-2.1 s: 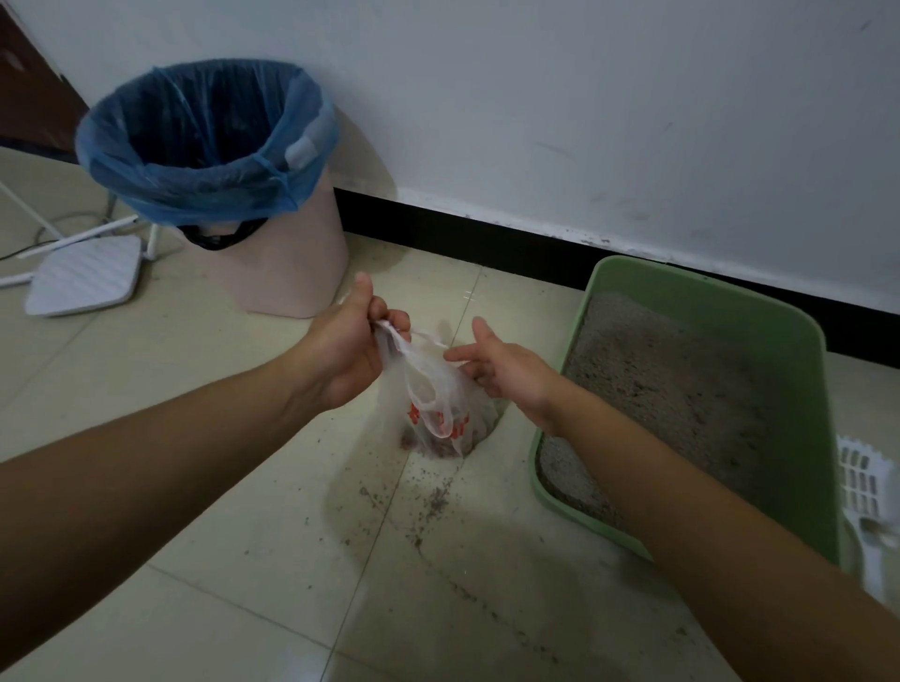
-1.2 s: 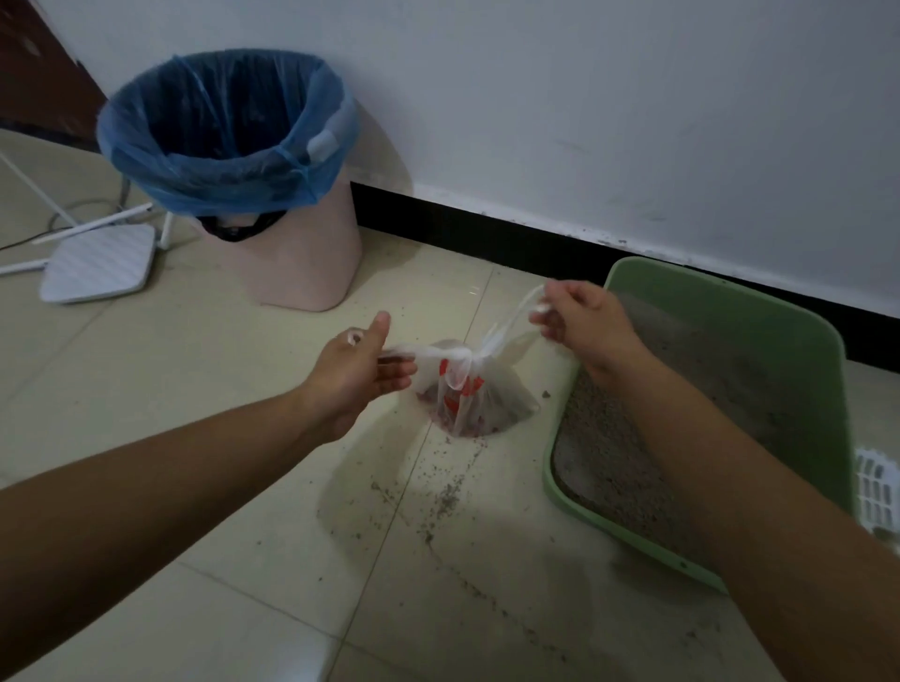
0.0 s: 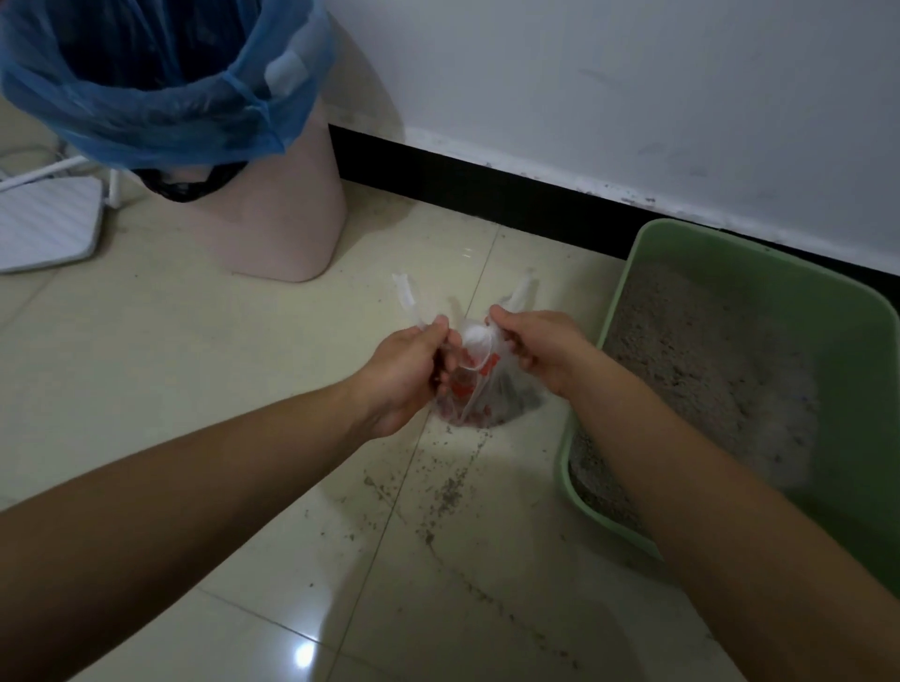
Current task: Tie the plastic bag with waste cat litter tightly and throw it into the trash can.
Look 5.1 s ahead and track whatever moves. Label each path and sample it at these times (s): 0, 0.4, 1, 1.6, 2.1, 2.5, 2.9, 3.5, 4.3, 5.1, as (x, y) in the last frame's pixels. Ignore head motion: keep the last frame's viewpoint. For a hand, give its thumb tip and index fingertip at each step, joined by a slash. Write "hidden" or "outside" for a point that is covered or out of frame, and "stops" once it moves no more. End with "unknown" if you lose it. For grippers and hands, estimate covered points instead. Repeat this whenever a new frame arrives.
small translucent plastic bag of waste litter: (482, 380) (461, 383) (413, 401) (401, 413) (397, 421) (399, 417) (396, 425) (399, 412) (379, 394) (380, 427)
left hand: (445, 322)/(463, 349) (415, 363)/(422, 388) (351, 372)/(353, 410) (357, 357)/(368, 363) (373, 380)/(387, 372) (359, 354)/(376, 356) (372, 376)/(374, 387) (346, 337)/(381, 338) (357, 357)/(311, 370) (344, 369)/(327, 357)
right hand: (488, 313)/(488, 333) (494, 315)/(502, 338) (475, 339)/(474, 366) (422, 360)/(427, 360) (392, 388)/(394, 380) (402, 365)/(402, 366) (386, 388)/(384, 385) (419, 280)/(401, 277) (460, 350)/(450, 358) (376, 394)/(373, 386)

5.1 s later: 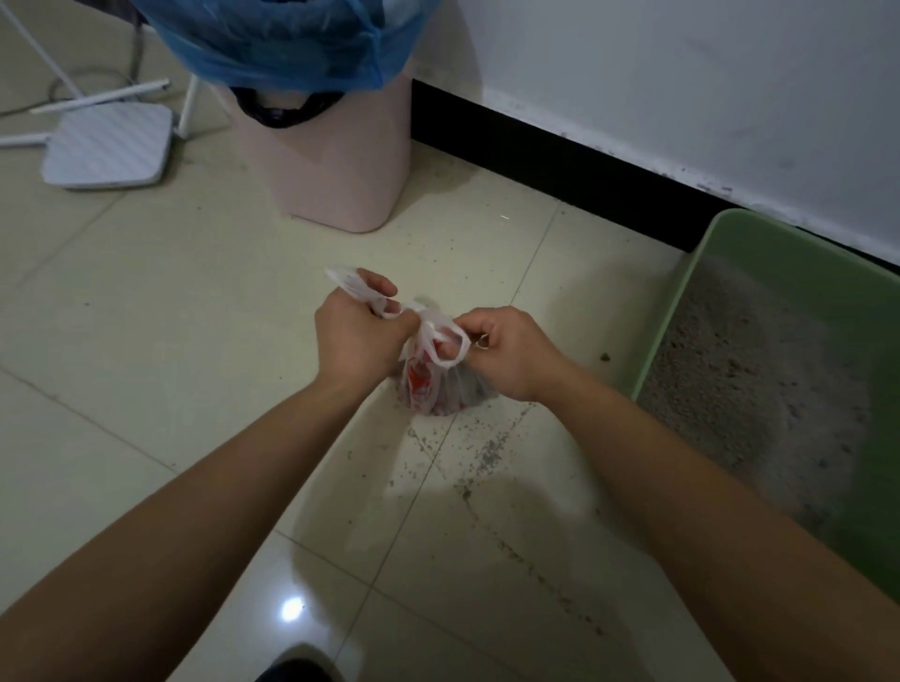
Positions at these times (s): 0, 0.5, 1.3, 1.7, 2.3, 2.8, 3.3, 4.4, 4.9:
small translucent plastic bag of waste litter: (439, 377) (447, 382) (445, 392) (445, 392) (450, 399) (452, 397) (453, 378) (465, 346) outside
left hand: (410, 315)/(396, 301) (416, 329)/(415, 311) (419, 341)/(411, 335) (420, 346)/(406, 342) (423, 367)/(411, 361) (422, 366)/(409, 358) (426, 344)/(408, 338) (401, 308)/(393, 311) outside
right hand: (439, 344)/(435, 337) (435, 348)/(434, 327) (458, 341)/(452, 335) (441, 344)/(440, 341) (472, 364)/(482, 350) (472, 352)/(465, 346) (481, 313)/(465, 288) (464, 303)/(467, 298) outside

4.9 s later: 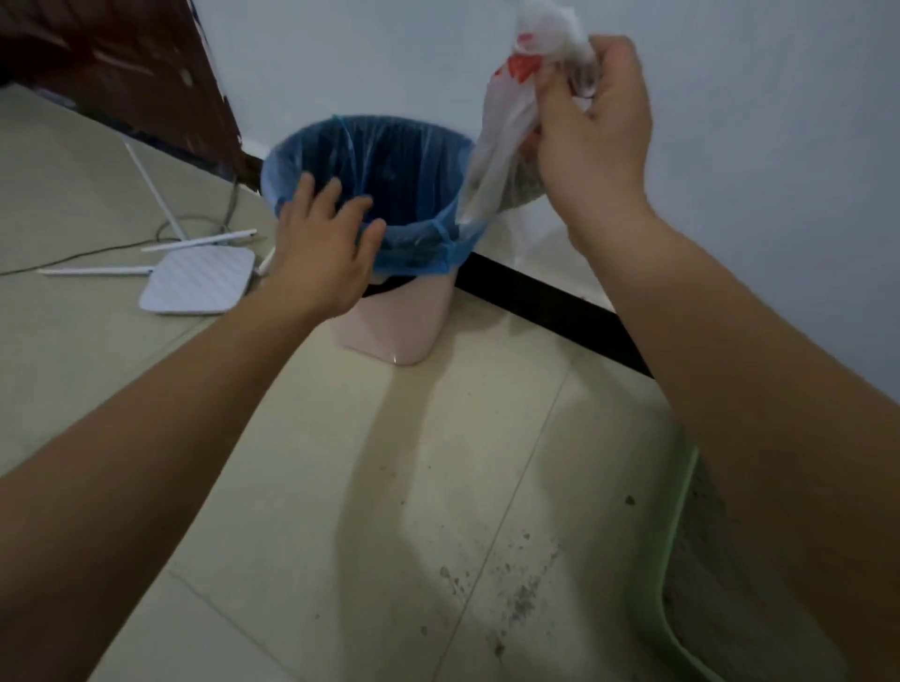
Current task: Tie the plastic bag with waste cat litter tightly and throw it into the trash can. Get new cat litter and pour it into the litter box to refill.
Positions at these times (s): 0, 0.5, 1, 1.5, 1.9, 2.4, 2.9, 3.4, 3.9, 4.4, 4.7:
small translucent plastic bag of waste litter: (512, 134) (400, 211) (396, 224) (392, 235) stops
left hand: (377, 219)/(358, 207) (371, 230)/(356, 241) (360, 263)/(328, 218) (372, 281)/(334, 238) unknown
right hand: (553, 61)/(560, 65) (398, 198)/(425, 205) (481, 258)/(496, 220) (529, 264)/(550, 223) unknown

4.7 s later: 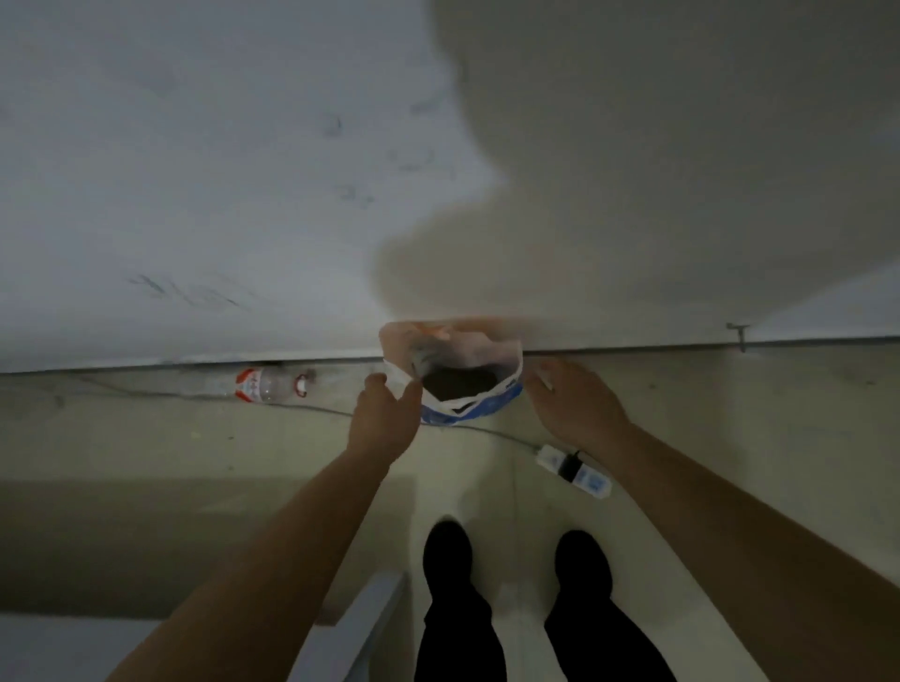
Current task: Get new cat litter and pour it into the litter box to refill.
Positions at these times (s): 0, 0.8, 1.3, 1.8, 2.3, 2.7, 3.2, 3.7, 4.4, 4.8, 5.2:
blue and white cat litter bag: (456, 377) (472, 408) (675, 640) outside hidden hidden hidden hidden outside outside outside
left hand: (415, 381)/(384, 377) (404, 422)/(414, 451) outside outside unknown
right hand: (528, 371)/(532, 382) (523, 442)/(507, 467) outside outside unknown

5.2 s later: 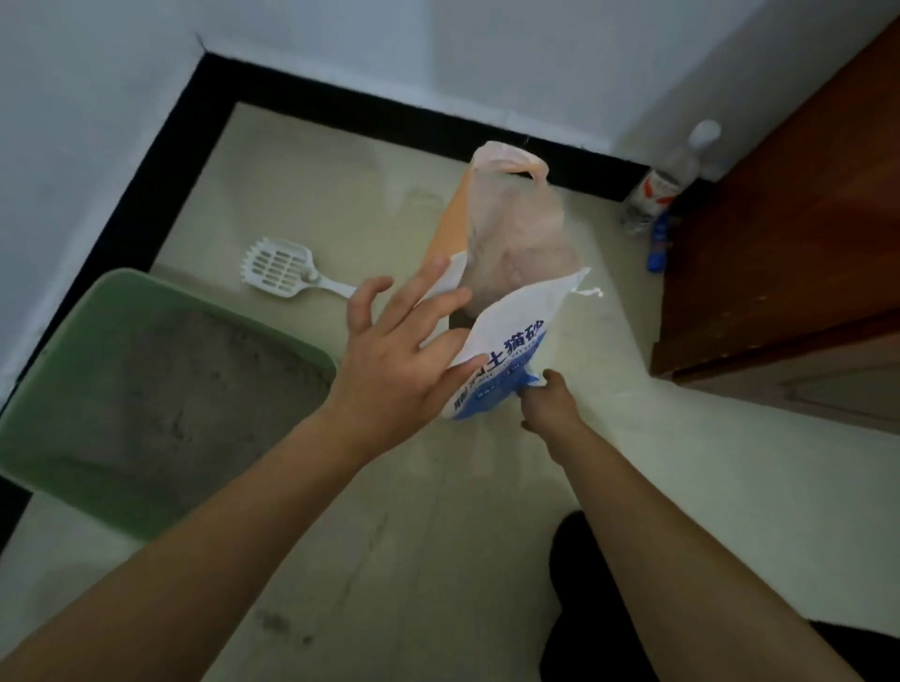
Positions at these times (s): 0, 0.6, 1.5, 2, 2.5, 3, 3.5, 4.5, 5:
blue and white cat litter bag: (499, 302) (440, 370) (442, 347) (356, 279) (308, 318) (283, 333) (236, 337) (268, 333) (268, 339)
left hand: (477, 344)/(445, 343) (456, 299)/(460, 294) (342, 343)/(367, 329) (182, 205)/(210, 177) outside outside outside outside/(7, 374) outside
right hand: (521, 382)/(543, 372) (509, 375)/(492, 390) (505, 368)/(467, 365) (485, 331)/(437, 315) (483, 305)/(457, 293) (461, 224)/(442, 239) (372, 209)/(409, 252) (267, 182)/(413, 252) (283, 178)/(383, 236)

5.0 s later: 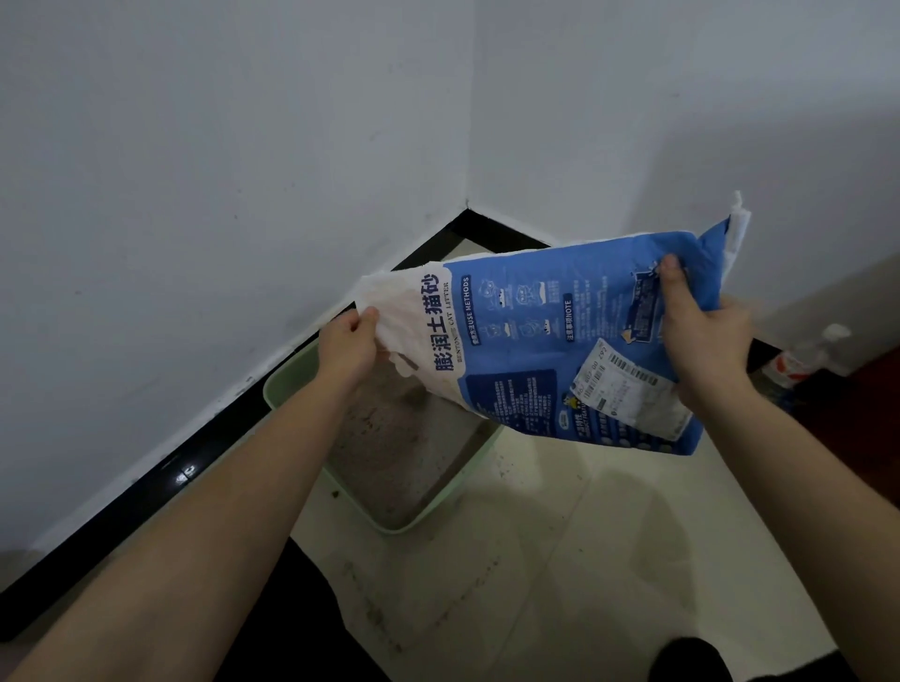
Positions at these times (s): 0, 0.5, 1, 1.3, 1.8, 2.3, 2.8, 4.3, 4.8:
blue and white cat litter bag: (548, 342) (536, 335) (490, 350) (475, 350) (490, 351) (521, 353) (564, 358) (545, 376) (514, 387)
left hand: (371, 306)/(383, 319) (351, 287)/(360, 310) (309, 317)/(313, 348) (292, 322)/(298, 351) (311, 330)/(310, 359) (346, 319)/(340, 346) (398, 317)/(396, 343) (417, 289)/(416, 320) (448, 300)/(441, 328)
right hand: (666, 250)/(656, 298) (648, 253)/(637, 289) (584, 260)/(582, 306) (564, 257)/(567, 303) (578, 257)/(578, 302) (618, 265)/(615, 309) (666, 277)/(668, 316) (656, 335)/(655, 367) (547, 399)/(599, 330)

